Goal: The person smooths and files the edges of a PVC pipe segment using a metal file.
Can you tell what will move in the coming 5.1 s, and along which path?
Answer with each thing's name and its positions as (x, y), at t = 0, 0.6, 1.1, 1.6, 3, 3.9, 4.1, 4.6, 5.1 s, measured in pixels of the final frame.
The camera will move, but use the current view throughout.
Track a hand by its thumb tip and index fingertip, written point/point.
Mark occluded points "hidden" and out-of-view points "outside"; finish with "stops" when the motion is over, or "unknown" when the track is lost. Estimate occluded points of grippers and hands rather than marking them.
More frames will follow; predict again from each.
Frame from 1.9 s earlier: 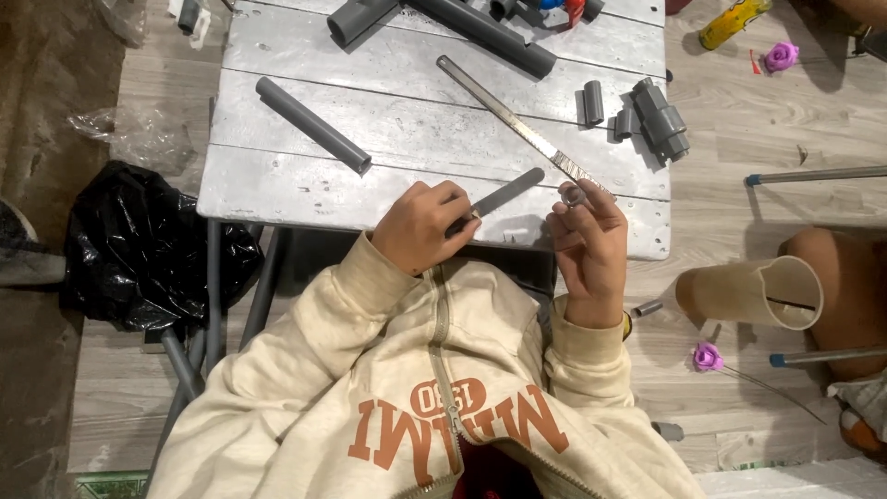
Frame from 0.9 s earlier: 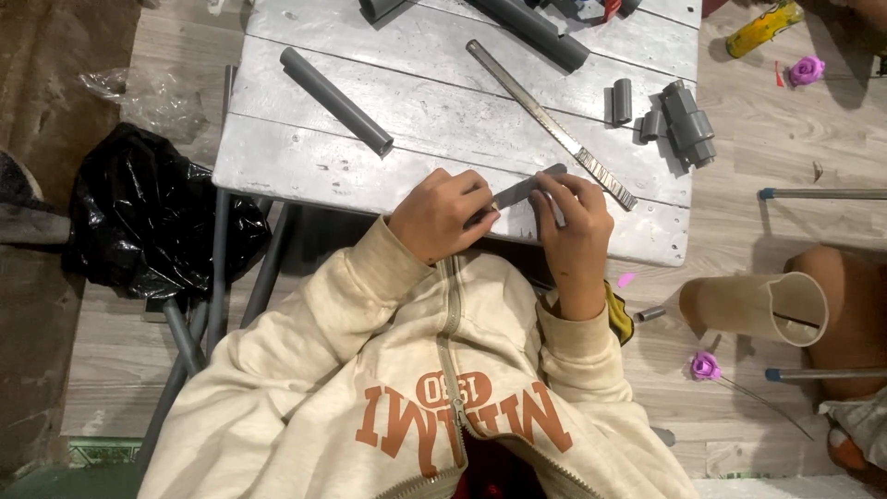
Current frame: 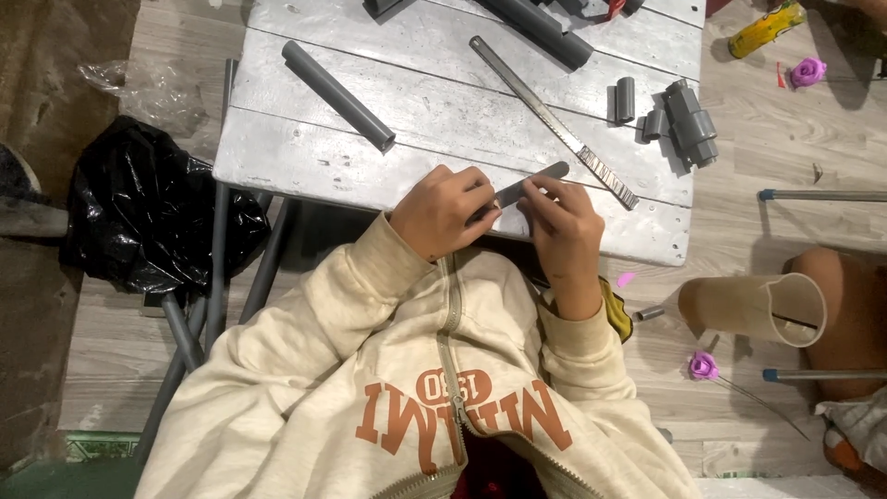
small gray PVC pipe segment: (527, 195) hidden hidden (544, 180) hidden hidden hidden hidden hidden
right hand: (525, 202)/(527, 182) (525, 201)/(523, 186) (537, 193)/(529, 178) (545, 189)/(540, 171) (547, 187)/(541, 172) (547, 182)/(543, 169) (541, 187)/(535, 175) (522, 195)/(521, 183) (539, 185)/(537, 174)

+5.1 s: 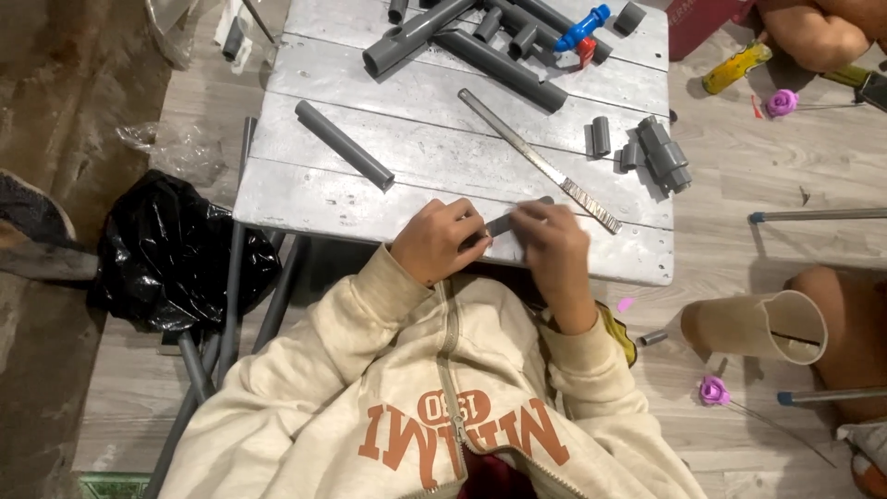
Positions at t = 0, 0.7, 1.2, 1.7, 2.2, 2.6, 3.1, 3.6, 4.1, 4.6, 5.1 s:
right hand: (526, 217)/(522, 207) (540, 215)/(537, 202) (517, 227)/(517, 215) (517, 230)/(515, 215) (526, 224)/(522, 211) (522, 225)/(518, 211) (513, 226)/(512, 213) (519, 224)/(517, 211) (535, 213)/(534, 200) (534, 210)/(528, 201) (502, 231)/(501, 217)

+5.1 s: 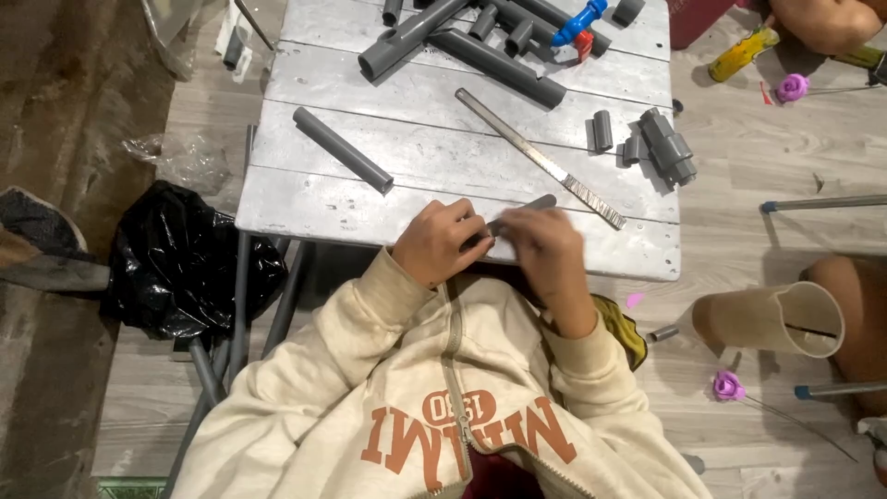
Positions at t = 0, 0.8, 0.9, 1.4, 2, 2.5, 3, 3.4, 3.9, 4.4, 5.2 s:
small gray PVC pipe segment: hidden hidden hidden hidden hidden (545, 210) (501, 234) (565, 236) (570, 242) (535, 225) (531, 222)
left hand: (488, 244)/(479, 234) (486, 243)/(476, 234) (488, 243)/(479, 234) (487, 244)/(475, 234) (486, 243)/(474, 236) (486, 243)/(474, 236) (487, 243)/(475, 233) (480, 243)/(481, 239) (488, 250)/(498, 231) (480, 254)/(489, 228) (474, 244)/(486, 231)
right hand: (505, 231)/(504, 217) (512, 227)/(508, 217) (512, 226)/(507, 220) (516, 222)/(513, 211) (526, 217)/(523, 212) (539, 208)/(542, 201) (507, 230)/(512, 218) (579, 235)/(567, 220) (591, 236)/(572, 231) (530, 231)/(542, 216) (529, 227)/(536, 212)

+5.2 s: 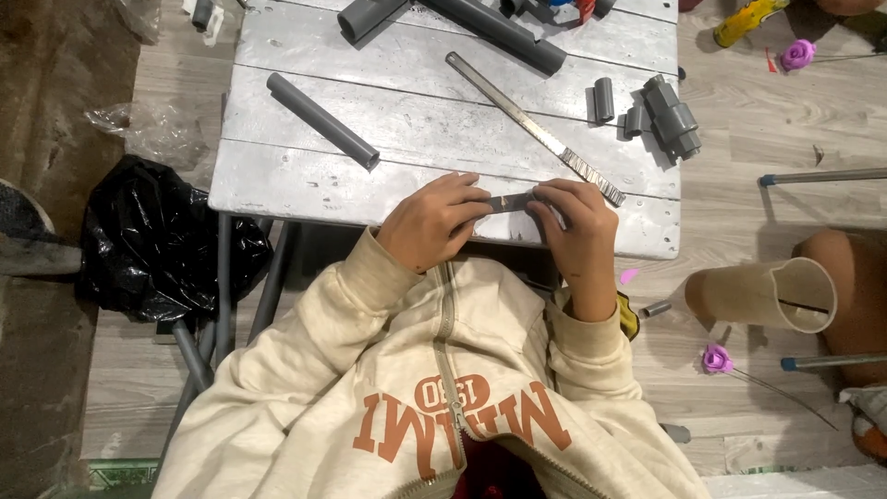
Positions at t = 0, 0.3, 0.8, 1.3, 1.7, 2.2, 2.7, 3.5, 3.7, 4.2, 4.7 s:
flat dark gray file: (502, 204) (504, 203) (504, 203) (504, 201) (503, 199) (503, 198) (504, 197) (514, 195) stops
small gray PVC pipe segment: (534, 200) (542, 196) (531, 201) (544, 198) (530, 199) (552, 191) (516, 200) (514, 198) (481, 209) (514, 198) (491, 204)
left hand: (472, 222)/(486, 209) (473, 223)/(489, 208) (473, 221)/(488, 207) (475, 220)/(489, 206) (474, 220)/(487, 205) (475, 217)/(488, 204) (474, 219)/(488, 203) (468, 219)/(461, 204) stops
right hand: (532, 204)/(539, 188) (534, 203)/(539, 186) (533, 203)/(536, 183) (531, 205)/(533, 187) (531, 207)/(533, 185) (544, 196)/(546, 178) (514, 207)/(520, 183) (504, 207)/(508, 191) (490, 212)/(490, 196) (505, 203)/(506, 189) (498, 207)/(494, 192)

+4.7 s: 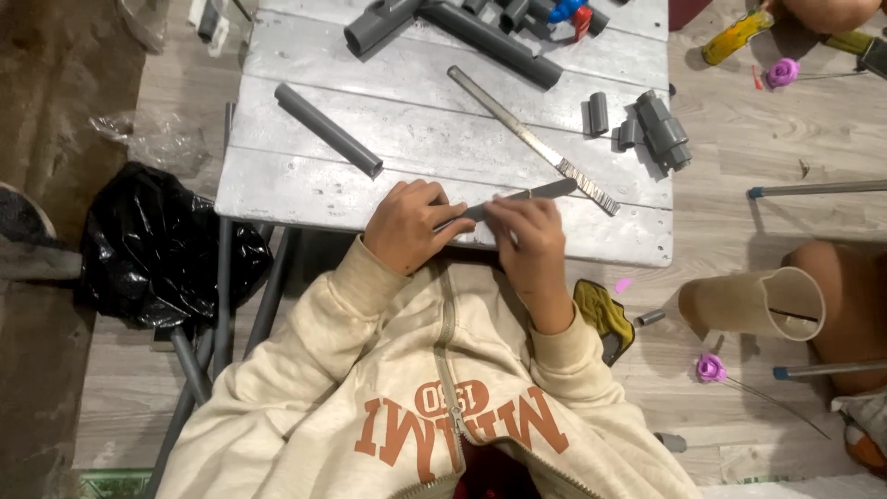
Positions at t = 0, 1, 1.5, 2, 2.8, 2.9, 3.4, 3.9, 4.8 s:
small gray PVC pipe segment: (488, 213) (509, 203) (481, 214) (503, 208) (507, 203) (478, 218) (500, 209) (512, 204) hidden
left hand: (470, 227)/(464, 209) (475, 236)/(470, 227) (474, 235)/(466, 225) stops
right hand: (495, 216)/(491, 201) (506, 214)/(508, 199) (487, 227)/(483, 206) (507, 215)/(505, 196) (507, 210)/(506, 194) (495, 220)/(492, 203) (504, 212)/(506, 194) (509, 209)/(509, 193) (500, 209)/(499, 194)

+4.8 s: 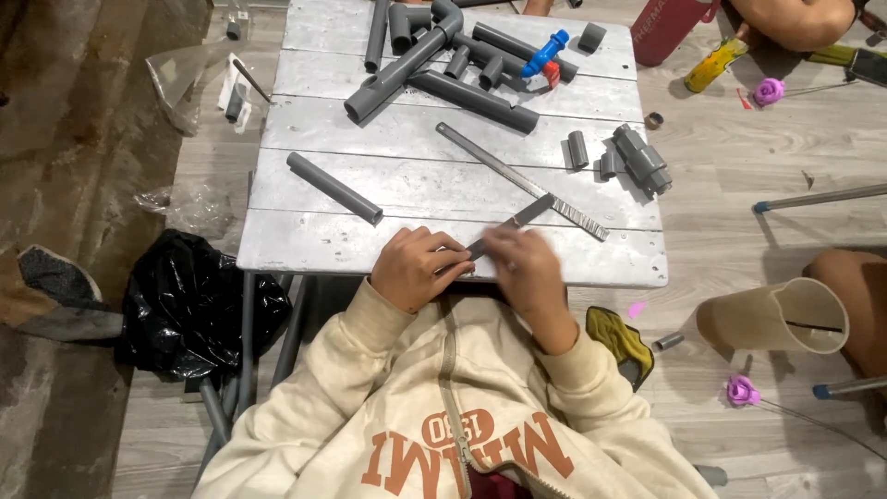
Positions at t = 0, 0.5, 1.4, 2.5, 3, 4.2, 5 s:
small gray PVC pipe segment: hidden hidden hidden hidden (472, 255) hidden (563, 233)
left hand: (469, 268)/(462, 261) (468, 268)/(461, 261) (471, 267)/(463, 260) (468, 268)/(459, 260) (467, 267)/(459, 260) (470, 267)/(459, 261) (449, 256)/(462, 234)
right hand: (497, 243)/(493, 229) (503, 239)/(501, 223) (486, 251)/(480, 238) (496, 246)/(487, 233) (491, 254)/(477, 244) (492, 251)/(478, 237) (571, 239)/(568, 217)

